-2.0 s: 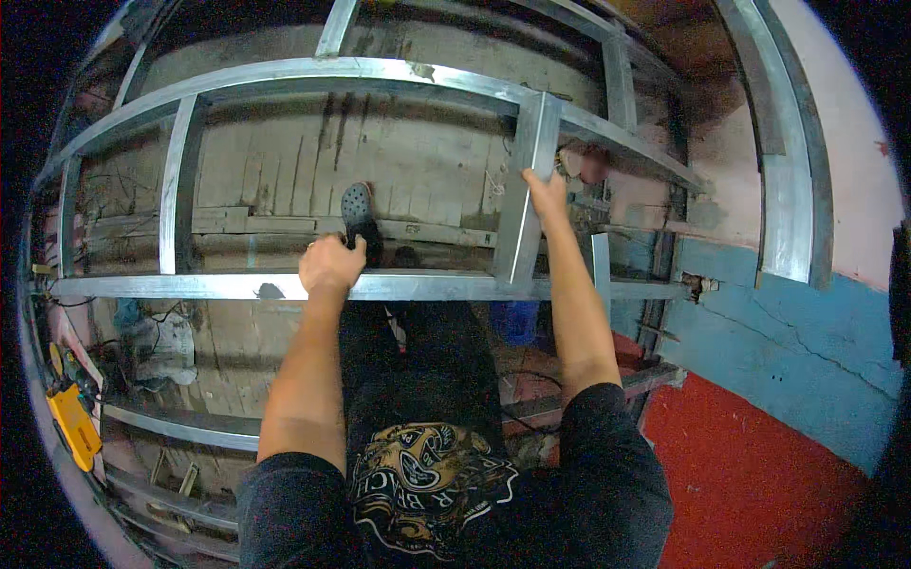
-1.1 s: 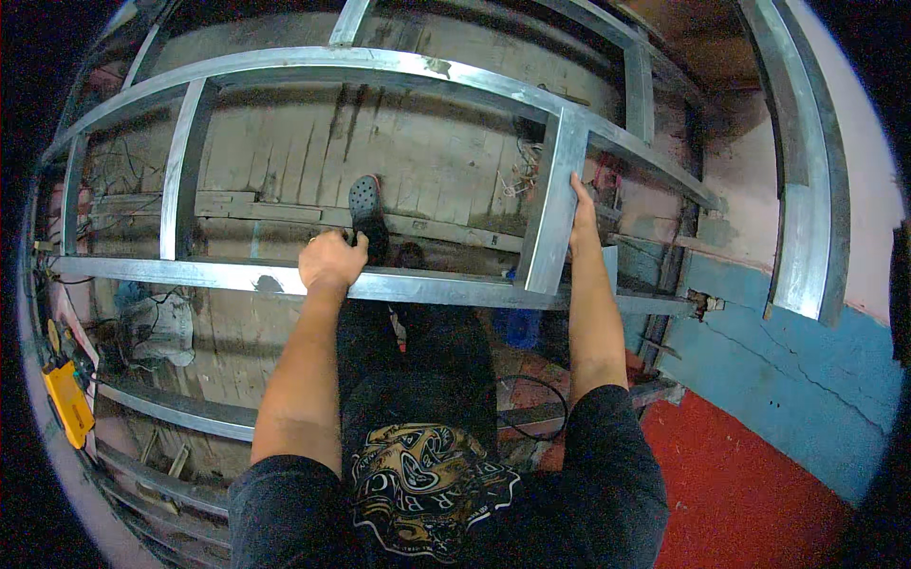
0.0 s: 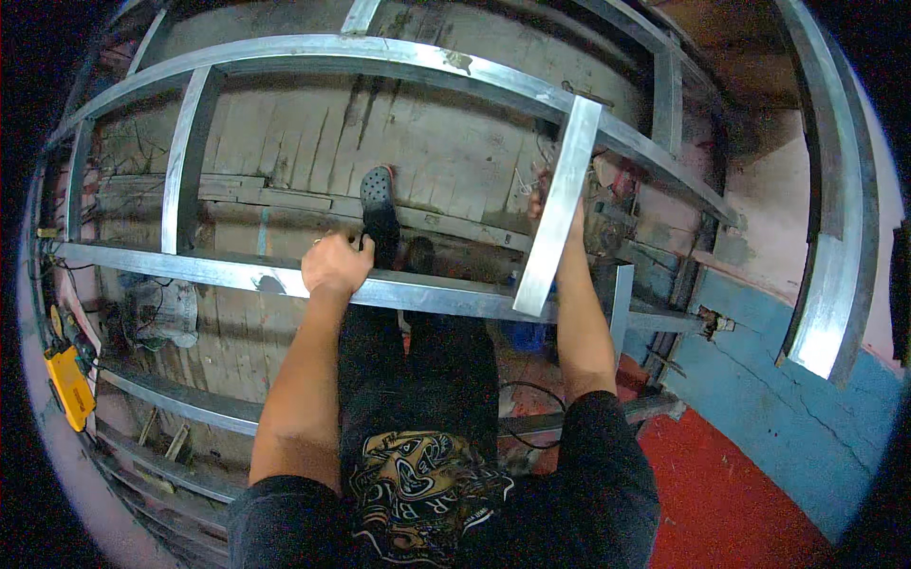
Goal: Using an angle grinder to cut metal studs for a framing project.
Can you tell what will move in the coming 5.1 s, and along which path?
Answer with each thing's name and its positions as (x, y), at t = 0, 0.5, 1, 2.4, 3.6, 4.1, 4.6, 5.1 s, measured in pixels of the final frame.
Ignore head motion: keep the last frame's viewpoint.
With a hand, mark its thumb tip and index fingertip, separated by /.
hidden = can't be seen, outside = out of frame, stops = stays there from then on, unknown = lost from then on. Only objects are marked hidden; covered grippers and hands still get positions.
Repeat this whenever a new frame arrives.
short rectangular steel tube: (558, 206) (541, 198) (562, 209) (553, 193) (544, 220) (547, 231) (545, 228) (534, 204)
left hand: (368, 241)/(347, 250) (366, 242)/(346, 249) (367, 240)/(347, 250) (367, 234)/(344, 234) (355, 275)/(338, 279) (351, 282)/(336, 292) (350, 281)/(335, 290) (355, 263)/(339, 269)
right hand: (586, 181)/(537, 176) (585, 177)/(520, 183) (595, 177)/(540, 182) (563, 165)/(547, 168) (515, 246)/(541, 234) (522, 257)/(539, 249) (518, 252)/(537, 240) (512, 226)/(520, 220)

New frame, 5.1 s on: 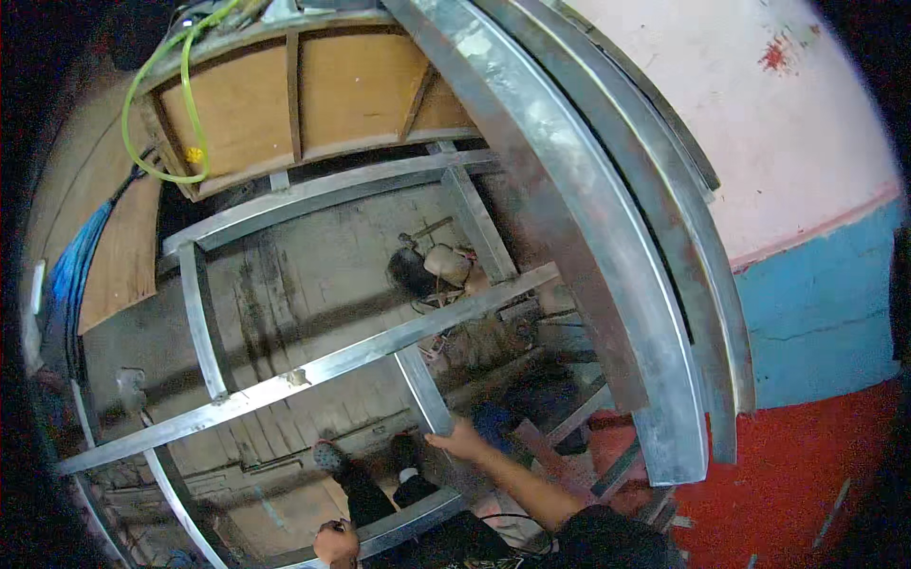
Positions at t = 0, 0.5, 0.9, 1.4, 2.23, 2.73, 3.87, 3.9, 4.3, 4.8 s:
short rectangular steel tube: (431, 405) (413, 419) (480, 483) (547, 503) (624, 364) (606, 325) (603, 325) (603, 325) (603, 323) (583, 323)
left hand: (346, 521)/(340, 528) (329, 511)/(315, 520) (331, 506)/(317, 507) (317, 511)/(308, 509) (320, 509)/(306, 513) (314, 531)/(307, 532) (294, 547)/(284, 547) (294, 547)/(283, 548) (291, 547)/(284, 549) (307, 530)/(301, 533)
right hand: (426, 437)/(432, 421) (408, 454)/(410, 425) (484, 515)/(491, 468) (545, 525)/(559, 490) (628, 359)/(625, 351) (600, 327)/(605, 315) (599, 325)/(604, 317) (601, 325)/(605, 317) (597, 323)/(604, 315) (573, 338)/(589, 316)

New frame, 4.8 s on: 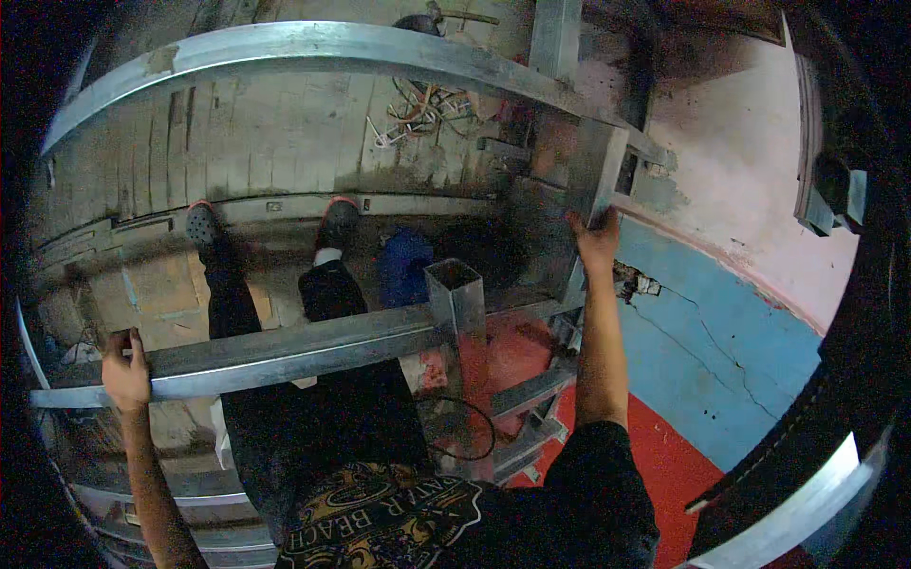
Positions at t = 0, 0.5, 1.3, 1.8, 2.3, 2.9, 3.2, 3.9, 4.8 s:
short rectangular steel tube: (592, 206) (621, 214) (613, 218) (611, 219) (594, 208) (618, 321) (585, 381) (514, 416) (524, 407)
left hand: (131, 335)/(127, 338) (131, 336)/(127, 336) (121, 347)/(115, 342) (119, 344)/(110, 339) (128, 344)/(121, 341) (139, 316)/(130, 321) (130, 310)/(124, 305) (521, 462)/(497, 416) (510, 460)/(519, 428)
right hand: (571, 214)/(602, 204) (613, 218)/(622, 209) (605, 221)/(614, 212) (596, 216)/(617, 210) (580, 211)/(601, 204) (631, 314)/(643, 306) (574, 386)/(593, 375) (490, 439)/(523, 422) (490, 457)/(518, 411)

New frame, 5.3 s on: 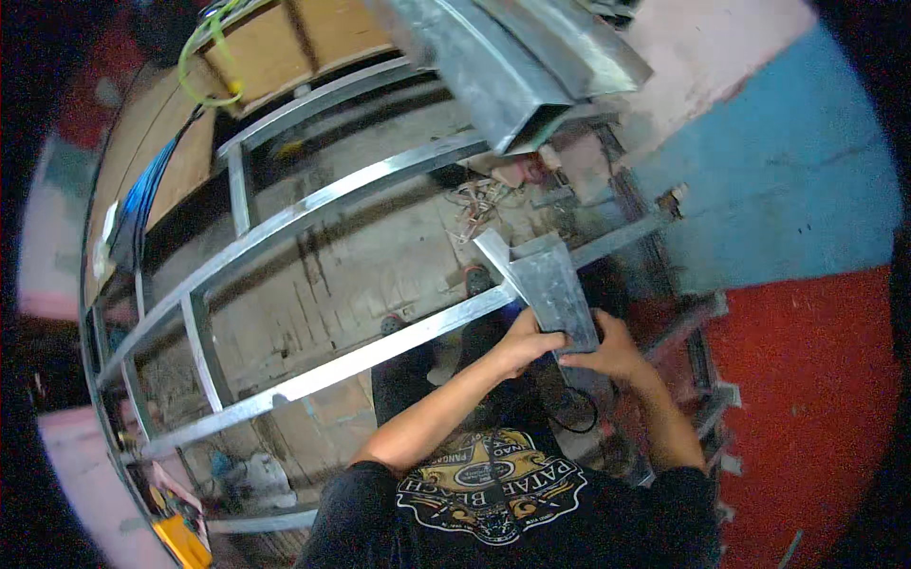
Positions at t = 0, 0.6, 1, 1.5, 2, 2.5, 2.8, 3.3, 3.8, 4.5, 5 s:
short rectangular steel tube: (552, 294) (471, 338) (458, 325) (464, 311) (391, 337) (307, 370) (297, 354) (246, 360) (220, 379) (167, 465) (221, 550)
left hand: (570, 337)/(574, 314) (397, 279)/(426, 272) (364, 292)/(397, 278) (391, 305)/(417, 279) (330, 344)/(354, 315) (272, 409)/(285, 384) (271, 400)/(283, 381) (243, 398)/(272, 381) (230, 415)/(258, 401) (199, 469)/(168, 479) (236, 542)/(232, 560)
right hand: (559, 363)/(575, 318) (516, 317)/(496, 302) (507, 317)/(486, 298) (514, 294)/(499, 284) (499, 245)/(478, 247) (438, 361)/(424, 348) (363, 377)/(348, 350) (216, 357)/(220, 331) (205, 381)/(209, 355) (200, 499)/(171, 468) (228, 556)/(212, 549)

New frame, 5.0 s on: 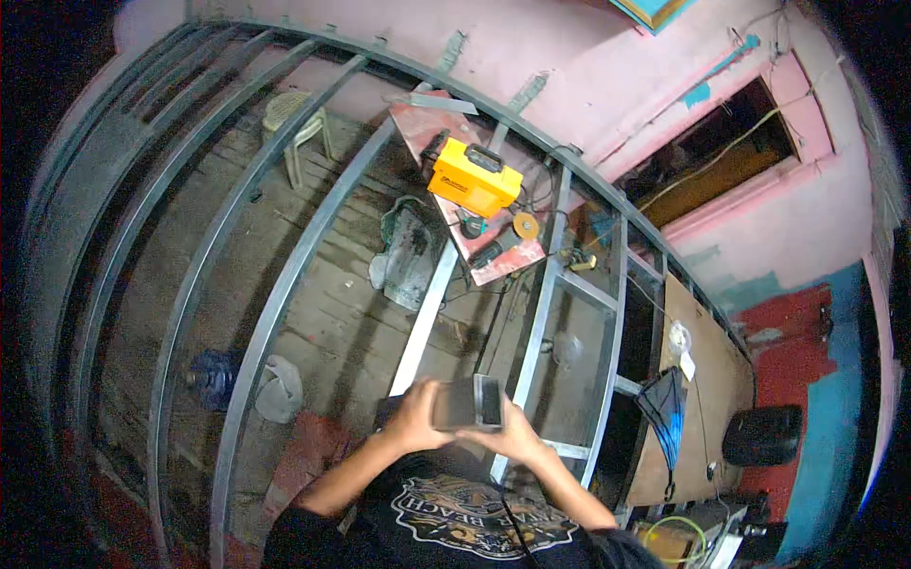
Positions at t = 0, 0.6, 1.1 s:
short rectangular steel tube: (467, 404) (329, 421) (396, 466)
left hand: (456, 430)/(445, 379) (347, 447)/(304, 421) (436, 477)/(400, 495)
right hand: (463, 435)/(477, 395) (509, 368)/(513, 359) (512, 314)/(510, 317)

